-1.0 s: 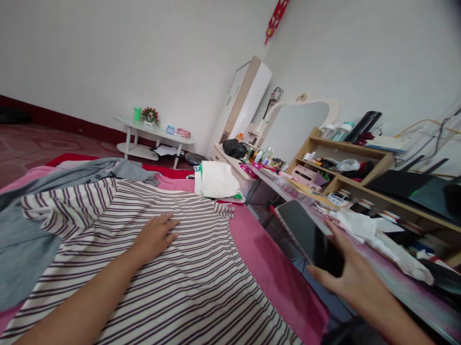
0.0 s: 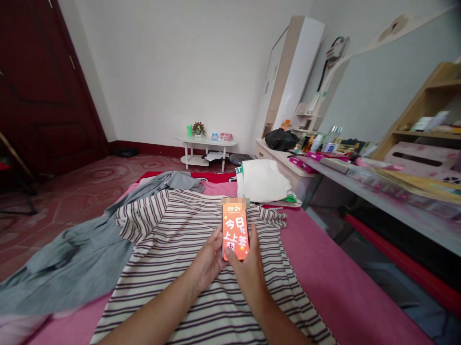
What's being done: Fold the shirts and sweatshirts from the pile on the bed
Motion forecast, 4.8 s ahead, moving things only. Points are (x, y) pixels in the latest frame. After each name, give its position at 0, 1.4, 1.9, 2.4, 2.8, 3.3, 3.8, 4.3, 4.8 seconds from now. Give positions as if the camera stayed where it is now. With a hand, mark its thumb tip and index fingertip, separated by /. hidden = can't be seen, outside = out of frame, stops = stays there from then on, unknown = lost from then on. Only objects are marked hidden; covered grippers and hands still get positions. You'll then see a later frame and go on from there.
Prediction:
smartphone: (235, 229) (234, 231) (233, 229) (234, 228) (241, 228) (280, 224) outside (343, 238) (225, 233)
left hand: (229, 234)/(229, 220) (227, 234)/(228, 221) (226, 232)/(228, 221) (229, 234)/(230, 219) (229, 231)/(235, 221) (223, 227)/(231, 226) (224, 229)/(233, 228) (236, 242)/(241, 234) (209, 220)/(229, 218)
right hand: (230, 247)/(253, 224) (236, 244)/(249, 221) (235, 244)/(251, 222) (223, 254)/(250, 224) (233, 250)/(258, 223) (272, 246)/(307, 219) outside (342, 276)/(383, 226) (221, 259)/(244, 225)

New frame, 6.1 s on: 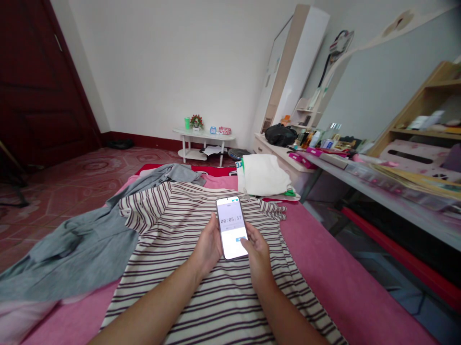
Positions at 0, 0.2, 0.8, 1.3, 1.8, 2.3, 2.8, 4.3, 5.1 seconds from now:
smartphone: (232, 227) (232, 227) (234, 229) (235, 229) (232, 228) (232, 223) (239, 224) hidden outside
left hand: (219, 214)/(235, 213) (219, 213)/(236, 213) (222, 214)/(235, 211) (221, 214)/(235, 212) (216, 213)/(234, 212) (217, 212)/(233, 211) (227, 218)/(244, 216) (227, 218)/(240, 220) (225, 215)/(237, 219)
right hand: (241, 238)/(244, 223) (241, 237)/(244, 223) (245, 229)/(245, 211) (255, 229)/(249, 215) (251, 236)/(240, 228) (231, 244)/(247, 217) (234, 245)/(252, 216) unknown

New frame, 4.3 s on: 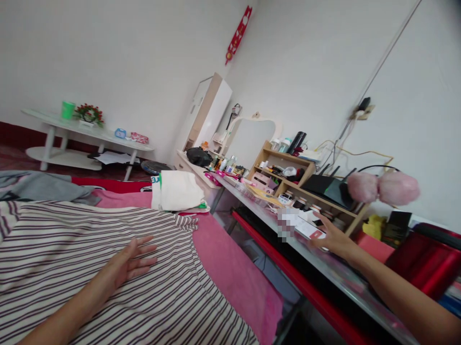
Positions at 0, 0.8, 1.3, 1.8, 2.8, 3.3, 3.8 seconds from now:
striped T-shirt: (112, 278) (112, 278) (112, 278) (112, 278) (122, 281) (112, 284) (111, 291)
left hand: (136, 236)/(151, 238) (132, 234)/(147, 238) (134, 256)/(134, 249) (136, 257)/(133, 252) (125, 255)/(135, 249) stops

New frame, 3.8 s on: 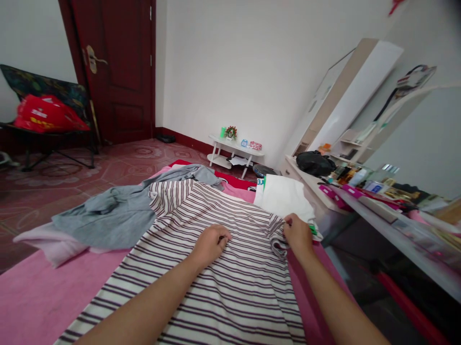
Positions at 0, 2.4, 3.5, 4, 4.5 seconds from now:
striped T-shirt: (212, 266) (242, 240) hidden hidden hidden
right hand: (286, 224)/(282, 222) (258, 249)/(264, 235) (261, 250)/(266, 236) (259, 252)/(265, 236) (257, 244)/(256, 237)

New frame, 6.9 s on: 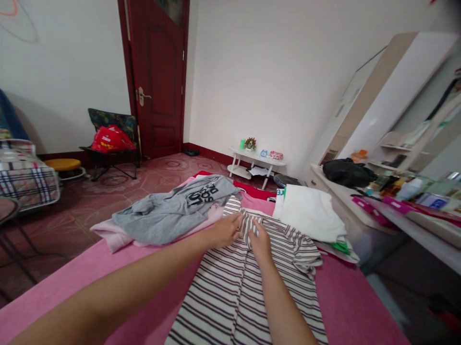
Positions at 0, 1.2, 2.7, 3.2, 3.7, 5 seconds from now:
striped T-shirt: (249, 278) (248, 314) (229, 302) (241, 268) (242, 267) (231, 293)
left hand: (239, 232)/(243, 218) (245, 246)/(246, 247) (244, 215)/(251, 213) (238, 224)/(247, 220) (236, 223)/(244, 221) outside
right hand: (251, 230)/(253, 219) (293, 213)/(295, 212) unknown

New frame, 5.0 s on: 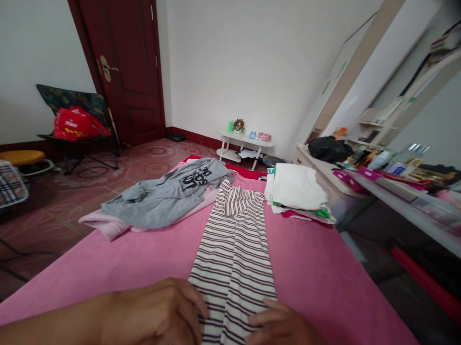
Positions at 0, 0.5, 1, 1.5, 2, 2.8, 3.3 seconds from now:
striped T-shirt: (234, 259) (242, 220) (230, 268) (230, 261) (231, 260) (234, 263) (230, 262)
left hand: (187, 344)/outside (230, 218)/(232, 219) (195, 266)/(189, 278) (209, 233)/(218, 220) (214, 214)/(211, 219) (223, 243)/(227, 235) (218, 211)/(216, 200)
right hand: outside (260, 223)/(262, 215) unknown

